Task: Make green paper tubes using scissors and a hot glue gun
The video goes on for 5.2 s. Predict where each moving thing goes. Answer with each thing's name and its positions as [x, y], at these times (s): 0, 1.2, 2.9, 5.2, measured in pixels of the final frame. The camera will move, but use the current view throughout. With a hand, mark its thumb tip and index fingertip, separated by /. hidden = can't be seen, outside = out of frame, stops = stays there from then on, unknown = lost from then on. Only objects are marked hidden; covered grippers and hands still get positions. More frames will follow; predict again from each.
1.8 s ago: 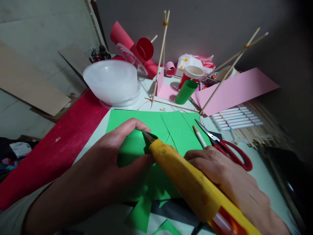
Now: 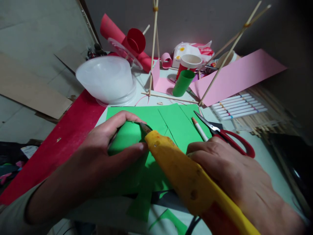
yellow hot glue gun: [193, 183] [188, 183] [182, 183] [251, 121]
wide green paper tube: [126, 153] [123, 154] [124, 155] [127, 163]
left hand: [146, 140]/[142, 127] [154, 140]/[144, 127] [151, 140]/[143, 125] [148, 141]/[149, 126]
right hand: [192, 165]/[189, 176] [205, 173]/[188, 169] [197, 175]/[201, 186] [213, 138]/[195, 142]

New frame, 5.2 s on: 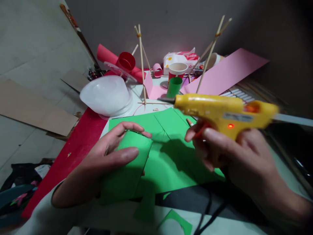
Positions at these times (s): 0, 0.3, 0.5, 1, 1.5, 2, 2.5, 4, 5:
yellow hot glue gun: [226, 117] [189, 122] [177, 123] stops
wide green paper tube: [127, 166] [123, 171] [124, 175] [126, 169] [126, 184] [132, 189] [145, 170] [149, 165] [155, 166]
left hand: [142, 145]/[145, 133] [125, 139]/[146, 135] [132, 157]/[148, 127] [145, 153]/[145, 120] [140, 161]/[150, 123] [149, 159]/[151, 123] [156, 176]/[154, 129] [166, 174]/[154, 136] [165, 170]/[152, 139]
right hand: [199, 136]/[186, 141] [185, 116]/[172, 133] [171, 123]/[163, 130] unknown

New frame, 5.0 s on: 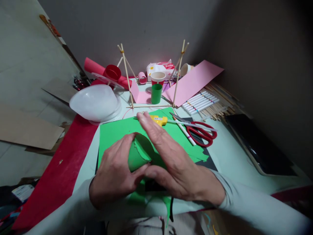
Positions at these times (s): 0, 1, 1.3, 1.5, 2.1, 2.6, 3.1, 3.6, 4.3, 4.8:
wide green paper tube: [139, 153] [130, 151] [140, 132] [132, 134] [117, 147] [124, 147] [125, 145] [95, 149] [166, 133] [169, 137]
left hand: [149, 158]/[138, 135] [131, 127]/[142, 130] [115, 125]/[133, 120] [138, 159]/[126, 108] [127, 155]/[123, 128] [132, 155]/[127, 129] [106, 140]/[103, 120] [91, 133]/[111, 133] [158, 153]/[153, 125] [160, 154]/[149, 127]
right hand: [138, 187]/[134, 121] [127, 186]/[127, 123] [147, 126]/[142, 109] [135, 122]/[131, 114] [134, 141]/[132, 121] [110, 168]/[105, 136] [118, 157]/[111, 139] [98, 185]/[78, 105] [177, 145]/[165, 104] [171, 151]/[167, 113]

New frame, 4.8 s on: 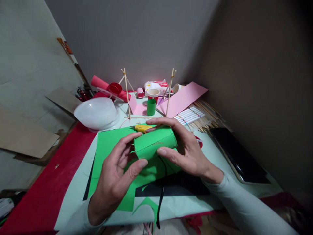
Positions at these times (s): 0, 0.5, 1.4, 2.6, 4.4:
wide green paper tube: [155, 142] [154, 144] [129, 142] [142, 145] [123, 116]
left hand: [147, 156]/[140, 135] [133, 146]/[140, 137] [127, 142]/[142, 142] [155, 143]/[143, 130] [128, 122]/[121, 101]
right hand: [155, 152]/[152, 124] [159, 163]/[155, 119] [151, 137]/[148, 141] [143, 159]/[146, 125] [151, 147]/[143, 139]

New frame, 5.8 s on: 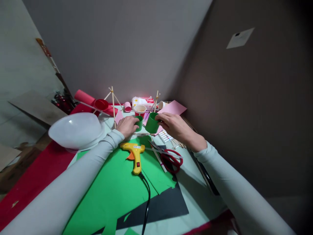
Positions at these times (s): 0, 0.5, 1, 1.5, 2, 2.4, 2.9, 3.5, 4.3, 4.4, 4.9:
wide green paper tube: [153, 123] [140, 119] [138, 121] [140, 123] stops
narrow green paper tube: [138, 123] [109, 117] [105, 122] [105, 124] [115, 138] [125, 152] [138, 160] [134, 162] [126, 175] [131, 177] [140, 190]
left hand: [141, 125]/[139, 119] [108, 117]/[103, 118] [103, 123]/[99, 125] [103, 124]/[99, 124] unknown
right hand: [158, 122]/[156, 123] [141, 124]/[141, 119] [140, 127]/[140, 122] [144, 122]/[142, 117] [147, 135]/[144, 136] [134, 165]/[130, 152] [151, 155]/[144, 153] [147, 164]/[141, 162] [145, 184]/[134, 164] [146, 189]/[133, 162] [134, 191]/[132, 173]

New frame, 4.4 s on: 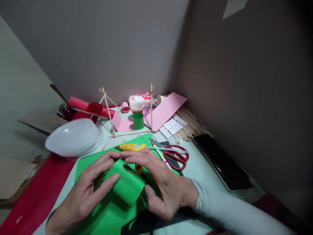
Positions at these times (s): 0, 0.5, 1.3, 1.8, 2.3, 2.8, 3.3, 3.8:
narrow green paper tube: [125, 181] [135, 196] [132, 148] [128, 156] [128, 156] [124, 163] [126, 163] [135, 160]
left hand: [116, 175]/[119, 174] [126, 185]/[122, 190] [125, 163]/[118, 157] [122, 165]/[124, 162] [122, 167]/[126, 168] [127, 173]/[127, 166] [134, 174]/[131, 180] [132, 167]/[127, 146]
right hand: [144, 193]/[123, 165] [128, 198]/[126, 177] [143, 159]/[146, 158] [137, 167]/[135, 169] [138, 168]/[138, 173] [139, 175]/[135, 180] [138, 179]/[134, 179] [138, 167]/[141, 170]

